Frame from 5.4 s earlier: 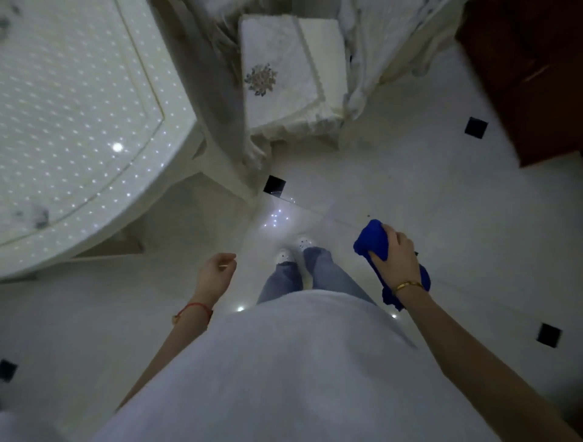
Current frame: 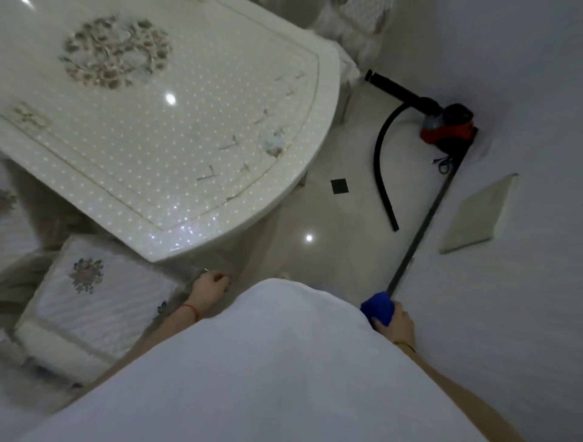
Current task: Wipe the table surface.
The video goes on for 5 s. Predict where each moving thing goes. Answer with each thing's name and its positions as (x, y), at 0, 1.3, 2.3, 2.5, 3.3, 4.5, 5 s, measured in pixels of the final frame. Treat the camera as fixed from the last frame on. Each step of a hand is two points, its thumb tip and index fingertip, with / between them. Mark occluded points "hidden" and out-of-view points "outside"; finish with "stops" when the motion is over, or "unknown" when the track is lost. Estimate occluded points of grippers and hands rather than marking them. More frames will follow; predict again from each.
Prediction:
blue cleaning cloth: (378, 309) (229, 138) (218, 142) (248, 170) (284, 133) (283, 84) (310, 73)
left hand: (226, 280)/(231, 282) (210, 213)/(184, 208) (209, 213)/(183, 207) (209, 213)/(183, 207) (238, 191)/(215, 178) (255, 167)/(230, 160) (262, 139)/(240, 135)
right hand: (375, 319)/(391, 306) (215, 152)/(200, 140) (201, 153)/(189, 138) (247, 192)/(223, 185) (273, 148)/(260, 133) (267, 93)/(257, 82) (298, 83)/(288, 73)

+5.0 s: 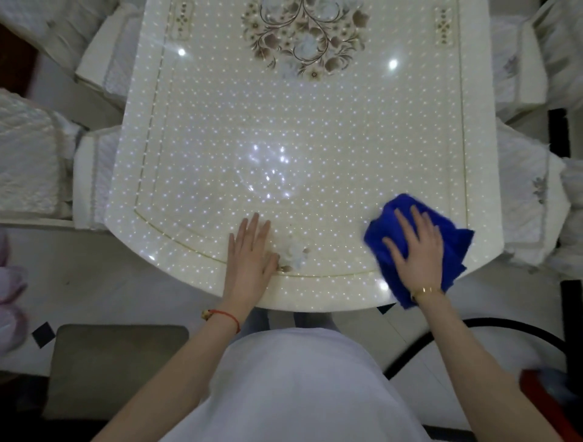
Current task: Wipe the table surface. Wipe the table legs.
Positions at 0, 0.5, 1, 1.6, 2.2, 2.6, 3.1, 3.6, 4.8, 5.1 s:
blue cleaning cloth: (414, 244) (431, 252) (415, 259) (326, 254) (225, 353) (171, 340) (180, 273) (181, 249) (184, 250) (190, 250)
left hand: (270, 249)/(263, 221) (312, 258)/(307, 227) (312, 257)/(307, 227) (258, 263)/(262, 235) (174, 276)/(194, 269) (120, 297)/(141, 292) (152, 251)/(159, 247) (163, 238)/(156, 235) (167, 243)/(156, 234) (175, 246)/(164, 237)
right hand: (388, 238)/(400, 214) (403, 249)/(413, 221) (386, 261)/(395, 231) (302, 253)/(312, 227) (235, 340)/(264, 342) (175, 328)/(205, 322) (178, 272)/(197, 263) (178, 247)/(189, 249) (181, 246)/(192, 251) (187, 245)/(199, 252)

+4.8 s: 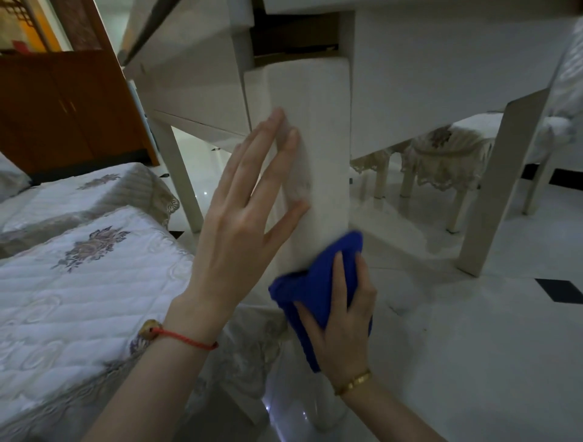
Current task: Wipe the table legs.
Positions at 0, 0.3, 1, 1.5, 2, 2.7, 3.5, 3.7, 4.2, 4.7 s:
blue cleaning cloth: (317, 287) (321, 299) (323, 318) (326, 341) (326, 351) (326, 331) (326, 375) (328, 353) (327, 349) (338, 415)
left hand: (302, 192)/(282, 135) (310, 234)/(288, 180) (315, 241)/(290, 191) (317, 270)/(293, 223) (312, 292)/(293, 247) (312, 291)/(295, 247) (315, 322)/(297, 286) (316, 322)/(296, 286) (315, 322)/(295, 284) (316, 336)/(300, 302)
right hand: (300, 291)/(342, 248) (303, 304)/(349, 265) (304, 320)/(351, 284) (316, 343)/(357, 308) (317, 351)/(358, 314) (307, 333)/(352, 298) (317, 376)/(355, 340) (308, 351)/(349, 319) (310, 351)/(351, 318) (333, 422)/(354, 375)

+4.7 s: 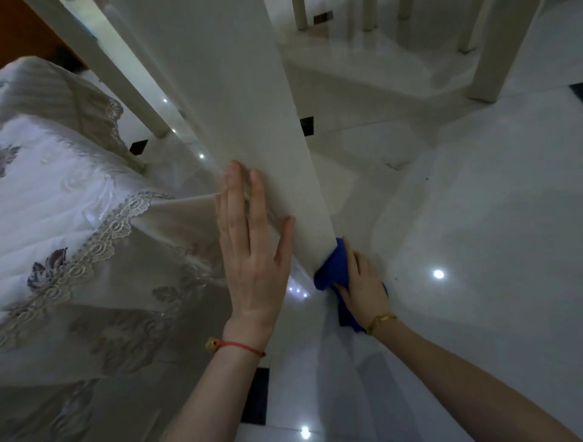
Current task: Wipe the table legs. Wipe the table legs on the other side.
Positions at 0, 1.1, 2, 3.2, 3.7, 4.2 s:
blue cleaning cloth: (336, 276) hidden hidden outside outside outside

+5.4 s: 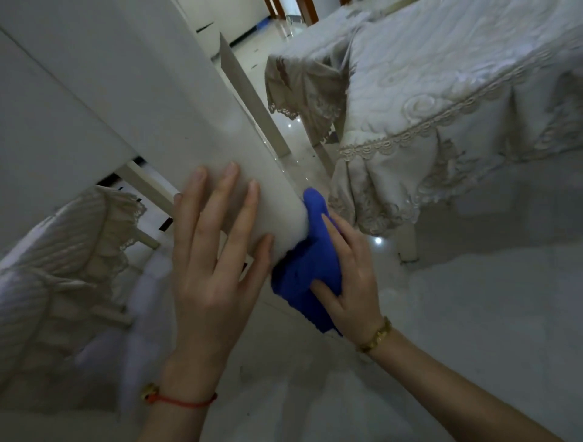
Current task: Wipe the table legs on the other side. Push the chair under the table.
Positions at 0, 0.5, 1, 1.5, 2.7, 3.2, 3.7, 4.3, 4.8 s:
blue cleaning cloth: (308, 264) (325, 284) (334, 299) (332, 290) (330, 292) (333, 295) (377, 331) hidden hidden
left hand: (260, 228)/(242, 185) (267, 229)/(242, 185) (301, 275)/(296, 242) (298, 270)/(288, 238) (298, 271)/(287, 237) (300, 270)/(288, 237) (341, 275)/(348, 246) (500, 386)/(472, 319) unknown
right hand: (311, 265)/(326, 216) (325, 284)/(341, 236) (333, 298)/(350, 252) (328, 286)/(342, 241) (321, 291)/(340, 241) (330, 294)/(346, 247) (374, 334)/(376, 295) unknown

